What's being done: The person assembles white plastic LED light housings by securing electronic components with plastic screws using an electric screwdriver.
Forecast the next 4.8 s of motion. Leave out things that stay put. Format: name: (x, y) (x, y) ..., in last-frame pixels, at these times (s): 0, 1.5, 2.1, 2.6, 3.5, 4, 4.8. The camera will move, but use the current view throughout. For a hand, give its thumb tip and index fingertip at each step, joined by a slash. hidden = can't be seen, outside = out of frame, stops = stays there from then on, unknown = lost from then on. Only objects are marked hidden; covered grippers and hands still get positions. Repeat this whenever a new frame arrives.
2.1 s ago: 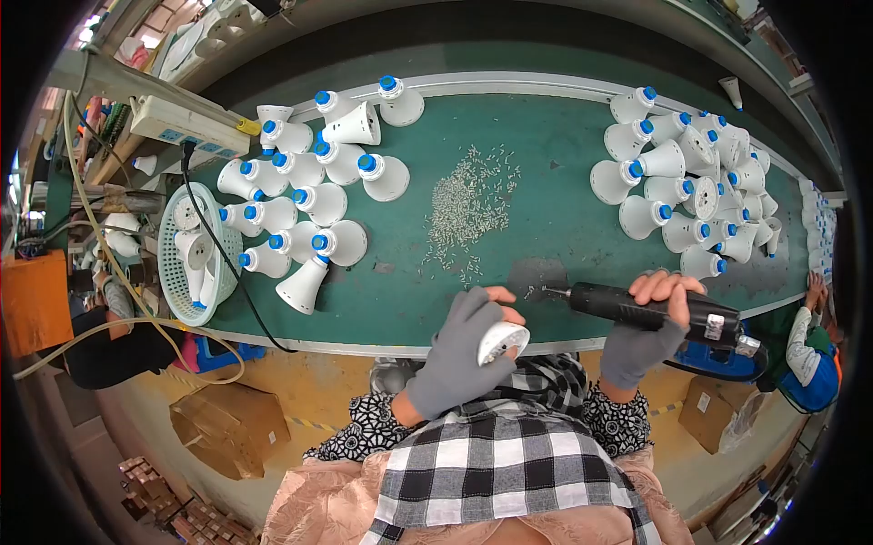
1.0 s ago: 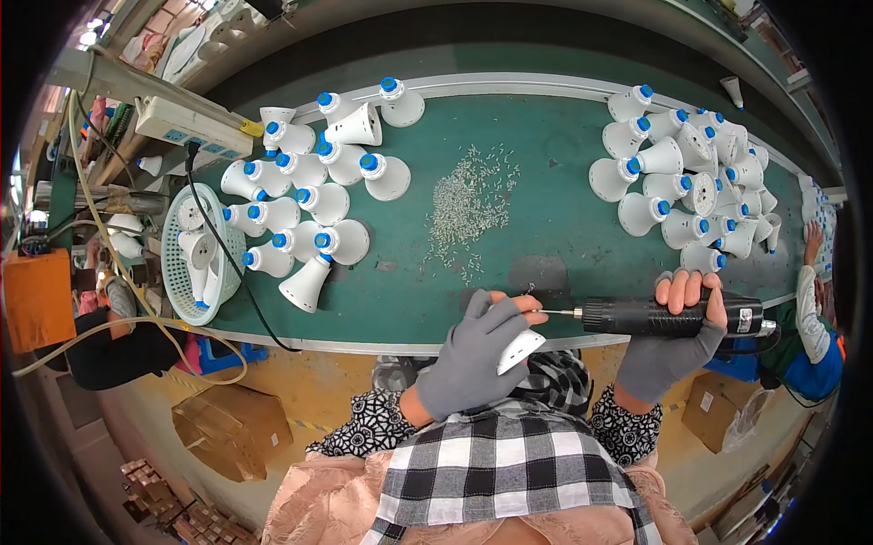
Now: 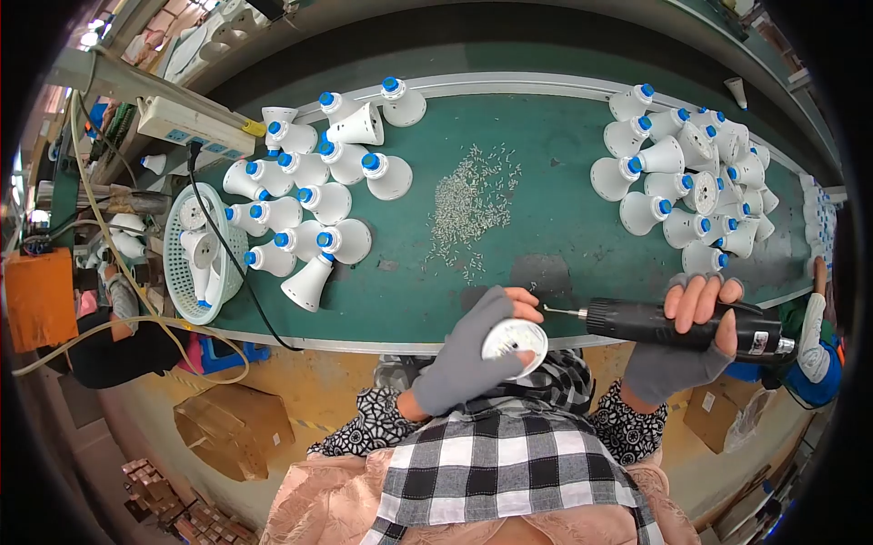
black electric screwdriver: (679, 326) (645, 399) (646, 386) (577, 304) (642, 299) (638, 294) (656, 302)
white LED housing with blue cap: (514, 347) (513, 342) (516, 349) (518, 312) (458, 316) (473, 322) (517, 331)
left hand: (532, 358)/(539, 321) (526, 353)/(527, 320) (532, 360)/(531, 329) (497, 255)/(527, 266) (476, 315)/(475, 295) (493, 323)/(489, 303) (527, 341)/(537, 308)
right hand: (730, 317)/(731, 293) (670, 435)/(698, 390) (640, 416)/(683, 365) (540, 317)/(542, 276) (659, 280)/(668, 265) (655, 272)/(655, 266) (702, 280)/(693, 268)

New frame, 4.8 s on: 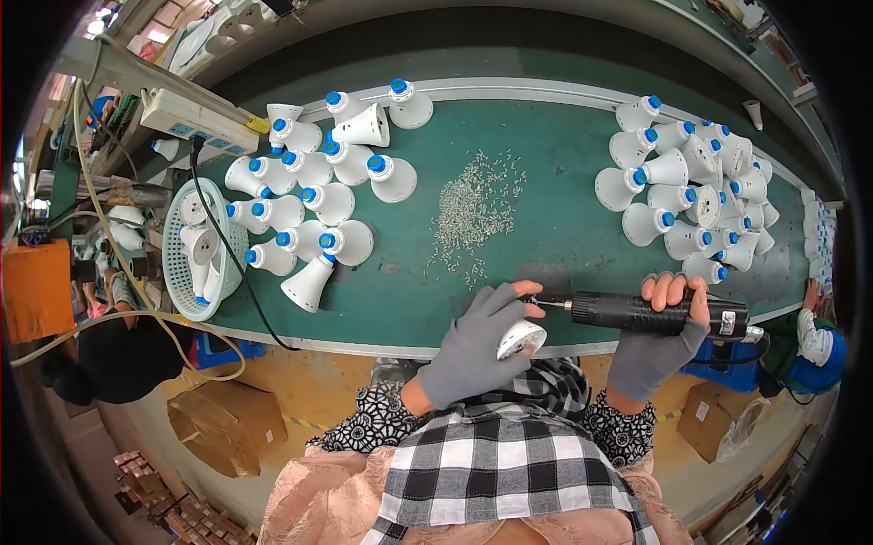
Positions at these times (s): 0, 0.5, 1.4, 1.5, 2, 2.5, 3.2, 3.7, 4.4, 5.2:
black electric screwdriver: (657, 315) (660, 315) (630, 300) (638, 302) (646, 316) (647, 320) (655, 320) (665, 351) (639, 385) (639, 394)
white LED housing with blue cap: (518, 339) (498, 343) (481, 347) (488, 351) (497, 369) (500, 364) (500, 368) (491, 348) (496, 344) (501, 347)
left hand: (528, 349)/(539, 317) (512, 353)/(515, 322) (493, 358)/(499, 330) (497, 362)/(507, 333) (512, 384)/(532, 344) (510, 377)/(530, 336) (507, 378)/(532, 346) (509, 353)/(506, 325) stops
right hand: (703, 295)/(695, 283) (704, 294)/(696, 286) (665, 273)/(655, 271) (678, 271)/(667, 271) (694, 289)/(682, 282) (697, 292)/(684, 285) (694, 310)/(686, 285) (726, 347)/(720, 324) (681, 403)/(690, 364) (650, 412)/(667, 376)

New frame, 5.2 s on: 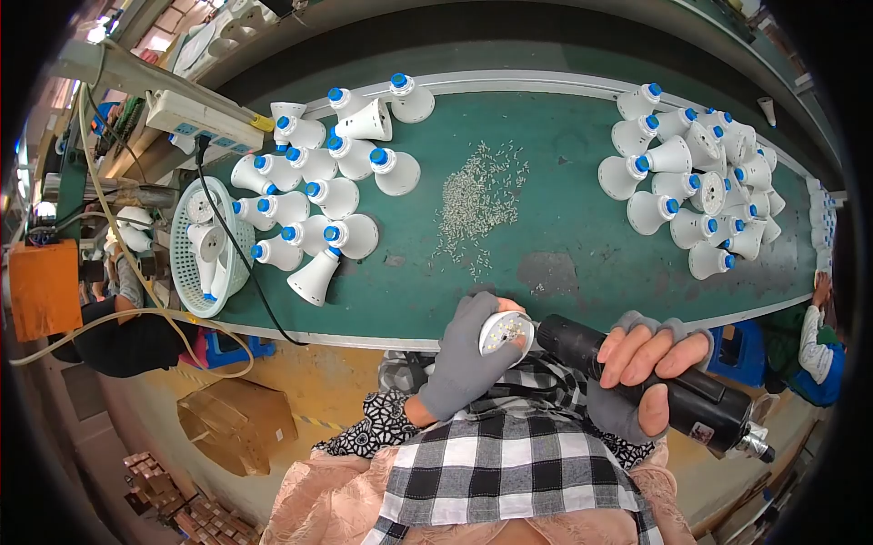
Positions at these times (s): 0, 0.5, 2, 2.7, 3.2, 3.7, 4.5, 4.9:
black electric screwdriver: (644, 379) (651, 365) (641, 311) (656, 316) (615, 299) (601, 319) (638, 345) (646, 297)
white LED housing with blue cap: (506, 337) (508, 337) (594, 105) stops
white LED housing with blue cap: (411, 99) (411, 99) (411, 99) (470, 108) (541, 298) (532, 309) (484, 302) (489, 310)
left hand: (518, 341)/(514, 314) (521, 341)/(517, 315) (431, 78)/(427, 49) (460, 130)/(443, 97) (551, 351)/(546, 266) (525, 299)/(543, 265) (474, 277)/(507, 284) (506, 330)/(502, 297)
right hand: (656, 396)/(672, 359) (662, 386)/(680, 347) (658, 295)/(651, 286) (668, 304)/(660, 279) (582, 303)/(583, 252) (559, 324)/(571, 278) (603, 336)/(625, 301) (665, 275)/(669, 264)

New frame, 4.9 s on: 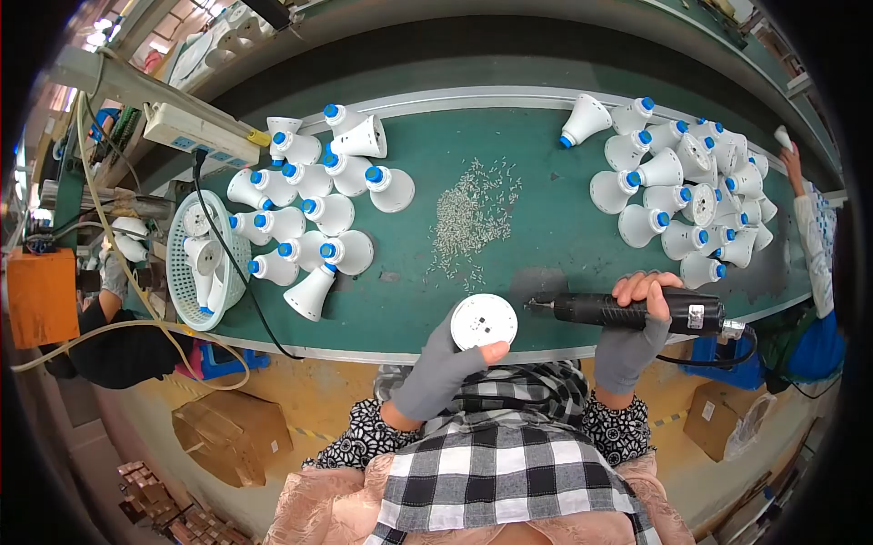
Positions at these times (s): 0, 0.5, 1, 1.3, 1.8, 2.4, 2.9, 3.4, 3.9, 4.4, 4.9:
black electric screwdriver: (637, 311) (626, 307) (654, 337) (661, 344) (666, 348) (669, 346) (677, 352) (656, 392) stops
white LED housing with blue cap: (483, 326) (485, 340) (505, 374) (516, 385) (519, 387) (519, 387) (513, 368) (514, 363) (514, 365) (515, 368) (518, 371)
left hand: (500, 346)/(496, 312) (510, 374)/(500, 321) (516, 425)/(539, 344) (524, 426)/(541, 347) (531, 428)/(544, 346) (520, 418)/(542, 351) (528, 395)/(535, 342) (522, 374)/(521, 340) (521, 375)/(520, 340) (522, 377)/(522, 343) (524, 383)/(526, 349)
right hand: (655, 289)/(659, 278) (641, 285)/(644, 276) (696, 325)/(698, 303) (704, 334)/(705, 313) (710, 336)/(711, 315) (711, 337)/(708, 314) (725, 347)/(725, 323) (693, 400)/(706, 370) (678, 413)/(701, 372) (665, 426)/(692, 378) (646, 423)/(677, 376)

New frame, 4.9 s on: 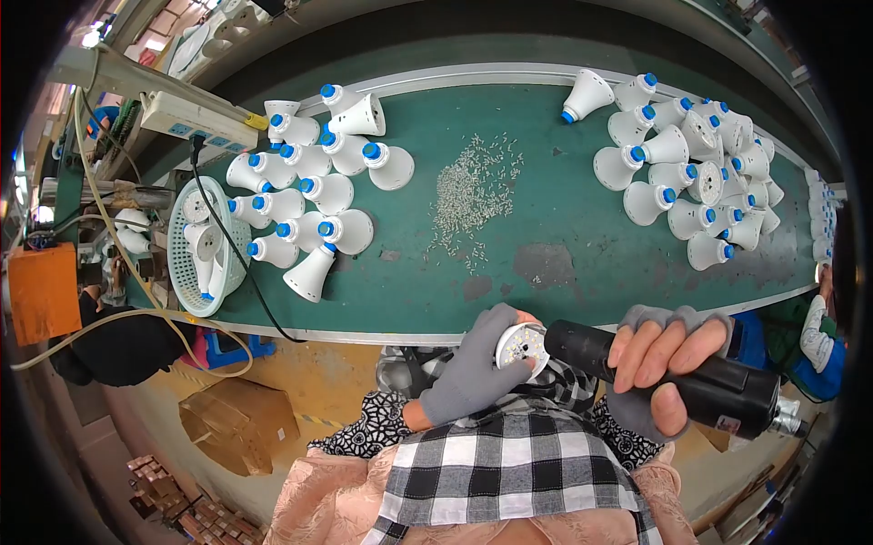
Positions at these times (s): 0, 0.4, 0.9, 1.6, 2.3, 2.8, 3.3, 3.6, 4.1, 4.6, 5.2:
black electric screwdriver: (660, 372) (667, 296) (637, 284) (645, 284) (642, 293) (646, 294) (668, 316) (656, 353) (648, 360) (640, 361) (637, 365)
white LED housing with blue cap: (521, 350) (469, 330) (468, 325) (499, 344) (501, 341) (504, 345) (484, 318) (486, 314) (485, 316) (486, 317) (494, 319)
left hand: (528, 363)/(530, 327) (479, 341)/(479, 310) (478, 335)/(481, 308) (505, 354)/(522, 317) (504, 347)/(524, 310) (500, 354)/(527, 313) (498, 329)/(495, 294) (499, 321)/(493, 288) (499, 321)/(489, 290) (500, 323)/(488, 289) (506, 327)/(498, 292)
right hand: (656, 403)/(689, 354) (697, 283)/(709, 261) (640, 259)/(651, 250) (682, 247)/(675, 250) (684, 262)/(679, 253) (677, 272)/(679, 252) (718, 309)/(718, 286) (699, 364)/(711, 331) (678, 375)/(698, 341) (664, 385)/(686, 344) (617, 394)/(655, 350)

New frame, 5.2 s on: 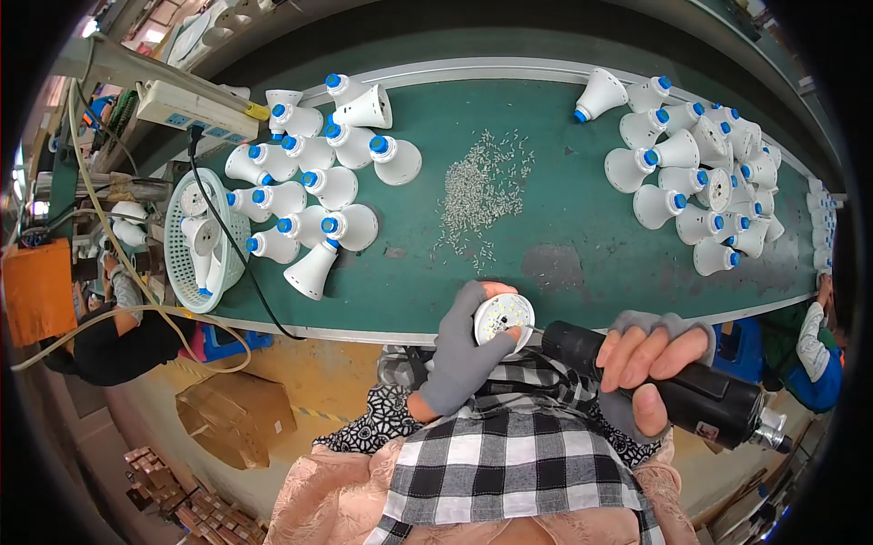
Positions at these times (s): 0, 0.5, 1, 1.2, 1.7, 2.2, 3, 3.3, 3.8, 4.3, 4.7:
black electric screwdriver: (652, 379) (584, 291) (678, 298) (657, 294) (646, 289) (678, 339) (682, 337) (687, 317) (688, 357) (680, 357) (673, 375)
white LED housing with blue cap: (503, 323) (518, 290) (440, 280) (448, 288) (472, 305) (513, 355) (514, 358) (507, 363) (505, 314) stops
left hand: (516, 331)/(508, 295) (504, 288)/(514, 252) (458, 287)/(465, 260) (463, 295)/(468, 271) (492, 319)/(490, 282) (523, 376)/(546, 325) (520, 375)/(549, 324) (519, 389)/(549, 338) (526, 329)/(518, 291) (525, 331)/(513, 294) (522, 328)/(510, 291)
right hand: (633, 408)/(669, 363) (538, 303)/(544, 254) (685, 281)/(701, 263) (661, 277)/(677, 263) (654, 268)/(664, 253) (704, 344)/(723, 312) (718, 339)/(729, 312) (730, 310)/(729, 284) (736, 362)/(742, 337) (716, 364)/(726, 338) (703, 394)/(722, 360)

